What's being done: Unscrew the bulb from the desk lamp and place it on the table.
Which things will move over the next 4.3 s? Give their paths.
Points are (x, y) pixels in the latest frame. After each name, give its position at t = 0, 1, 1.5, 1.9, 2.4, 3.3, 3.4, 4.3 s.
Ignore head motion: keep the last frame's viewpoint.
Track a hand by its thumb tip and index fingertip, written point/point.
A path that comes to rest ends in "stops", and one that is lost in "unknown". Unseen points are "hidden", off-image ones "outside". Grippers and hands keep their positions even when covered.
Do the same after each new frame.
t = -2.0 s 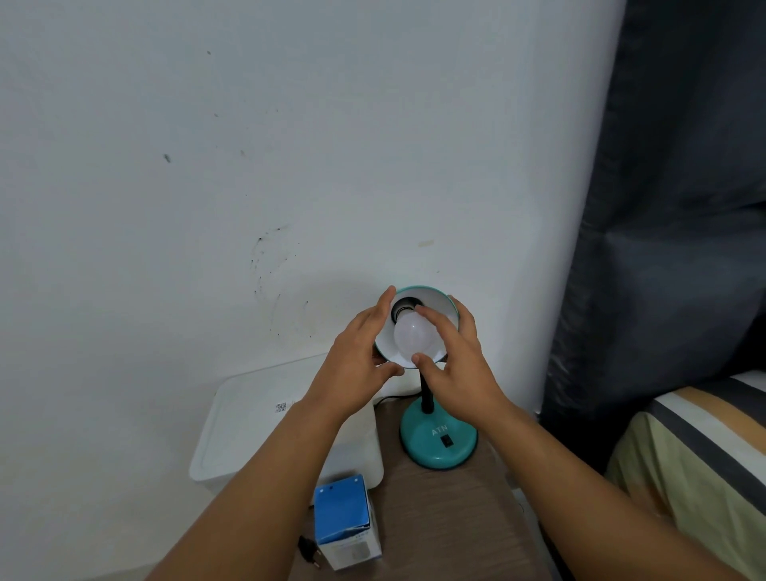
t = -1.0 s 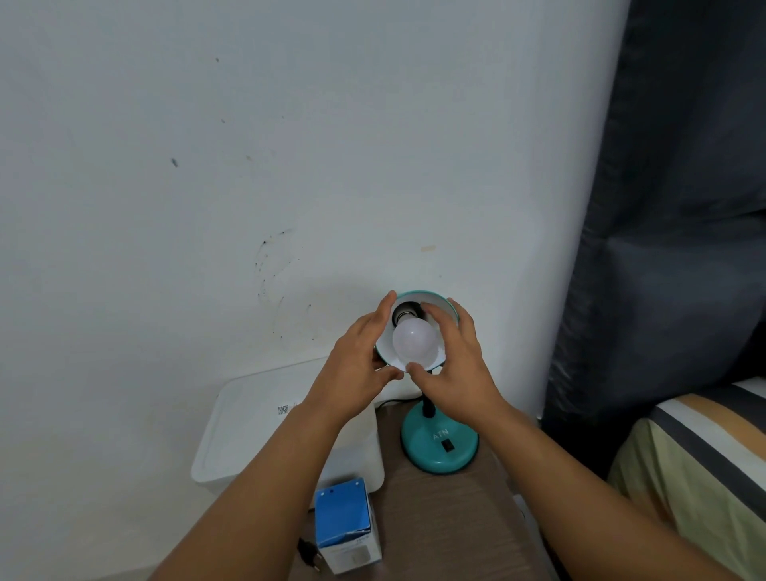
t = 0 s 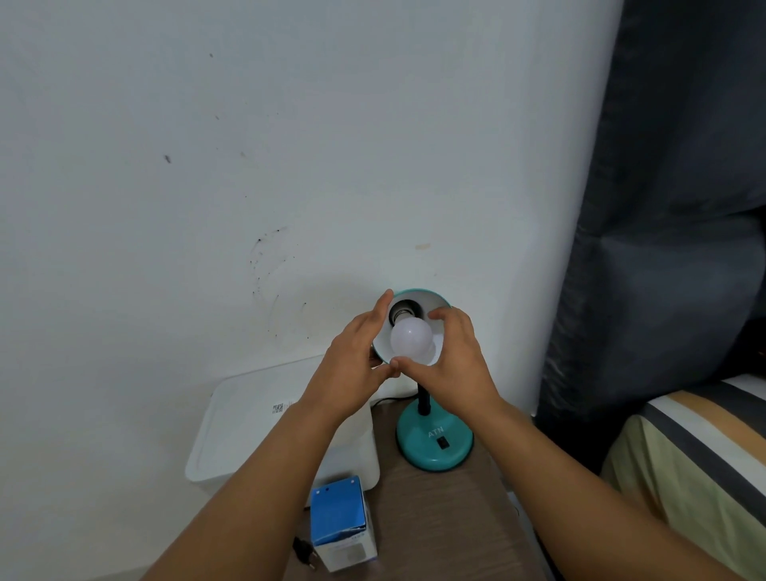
white light bulb: (410, 337) (414, 336) (414, 336) (413, 336) (414, 336) (420, 339) (421, 340) (479, 472)
left hand: (401, 361)/(387, 289) (402, 363)/(387, 288) (401, 362)/(388, 288) (403, 363)/(388, 288) (404, 361)/(389, 287) (401, 366)/(389, 289) (401, 367)/(388, 289) (436, 478)/(403, 417)
right hand: (395, 359)/(430, 312) (397, 360)/(428, 314) (397, 357)/(429, 313) (401, 360)/(428, 308) (397, 356)/(432, 308) (407, 360)/(430, 309) (407, 359)/(428, 312) (470, 492)/(485, 437)

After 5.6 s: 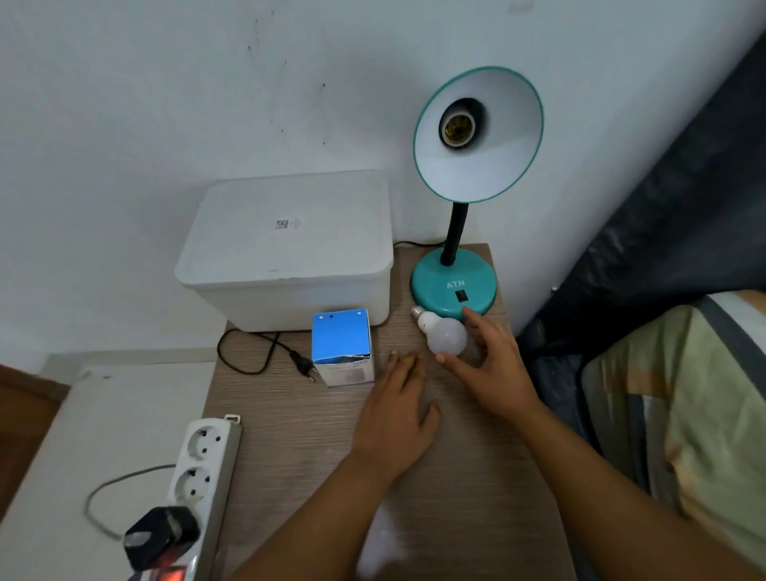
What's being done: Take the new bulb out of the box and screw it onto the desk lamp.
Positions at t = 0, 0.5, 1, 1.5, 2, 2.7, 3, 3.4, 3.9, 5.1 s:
white light bulb: hidden hidden hidden (341, 335) (341, 335) (344, 327) (344, 321) (360, 307) (476, 252) (473, 161)
left hand: (437, 400)/(421, 354) (360, 427)/(369, 409) (338, 373)/(316, 330) (333, 361)/(316, 318) (342, 356)/(319, 288) (338, 357)/(318, 285) (337, 358)/(319, 285) (340, 356)/(318, 284) (341, 356)/(317, 298) (334, 360)/(336, 325)
right hand: (437, 355)/(464, 306) (387, 365)/(397, 319) (363, 350)/(367, 321) (357, 305)/(362, 297) (348, 329)/(363, 304) (331, 343)/(357, 325) (330, 332)/(357, 301) (353, 323)/(384, 289) (470, 269)/(508, 219) (455, 187)/(497, 140)

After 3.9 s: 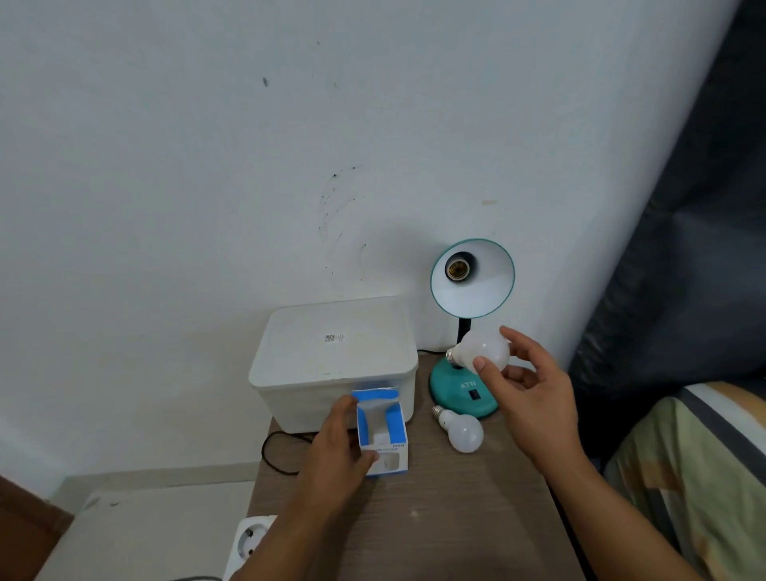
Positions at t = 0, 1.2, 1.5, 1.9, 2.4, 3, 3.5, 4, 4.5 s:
white light bulb: (481, 351) (471, 291) (465, 286) (472, 284) (472, 283) (473, 284) (467, 283) stops
left hand: (376, 449)/(357, 396) (370, 454)/(370, 421) (372, 449)/(371, 421) (398, 398)/(390, 375) (458, 320)/(445, 230) (457, 314)/(458, 236) stops
right hand: (479, 363)/(499, 328) (461, 308)/(485, 278) (454, 303)/(477, 272) (460, 301)/(481, 269) (462, 297)/(482, 266) (467, 301)/(480, 268) (463, 304)/(472, 265) (459, 305)/(469, 260) (456, 296)/(465, 255)

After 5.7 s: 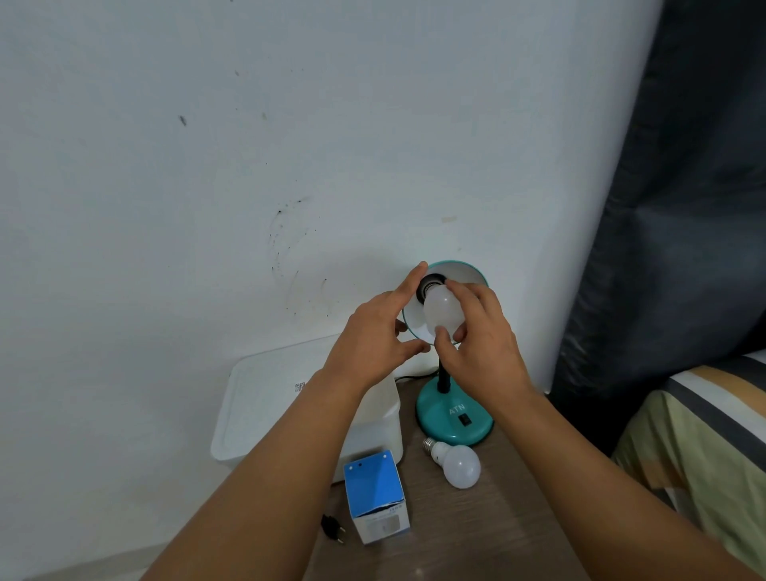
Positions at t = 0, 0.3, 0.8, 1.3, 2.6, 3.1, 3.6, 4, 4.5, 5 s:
right hand: (435, 329)/(447, 282) (426, 332)/(444, 281) (428, 324)/(444, 286) (436, 323)/(453, 284) (430, 322)/(444, 282) (430, 326)/(453, 289) (434, 321)/(450, 280) (428, 310)/(453, 281) (425, 315)/(448, 276) (427, 302)/(454, 288)

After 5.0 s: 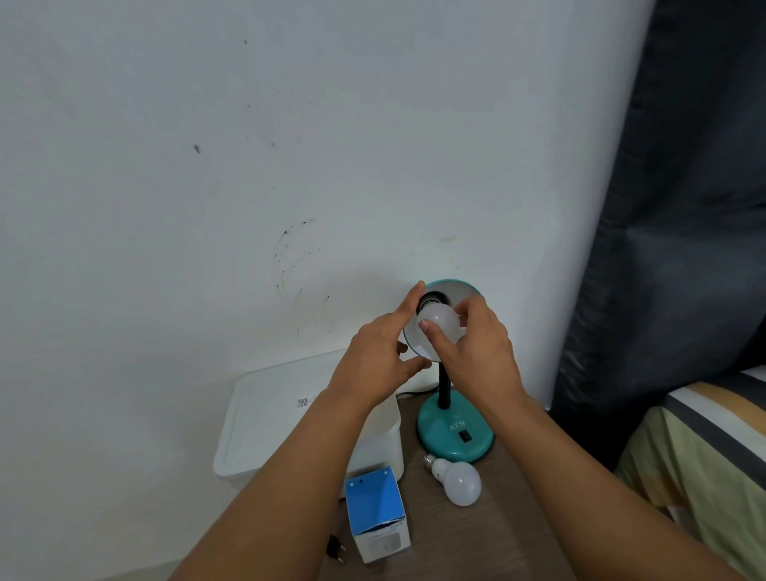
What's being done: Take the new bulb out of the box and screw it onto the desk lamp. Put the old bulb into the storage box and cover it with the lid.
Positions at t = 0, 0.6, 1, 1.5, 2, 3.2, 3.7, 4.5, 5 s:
white storage box lid: (286, 406) (286, 406) (286, 406) (286, 406) (286, 406) (286, 406) (286, 406) (288, 394) (301, 544)
left hand: (433, 357)/(419, 281) (434, 356)/(419, 282) (435, 355)/(418, 282) (435, 358)/(420, 282) (433, 359)/(419, 282) (377, 397)/(347, 332) (267, 469)/(225, 423) (259, 458)/(205, 411) outside/(187, 538)
right hand: (426, 319)/(453, 305) (432, 350)/(450, 305) (429, 344)/(455, 297) (435, 344)/(453, 305) (433, 334)/(460, 312) (425, 376)/(430, 337) (357, 459)/(376, 392) (341, 443)/(385, 357) outside/(422, 471)

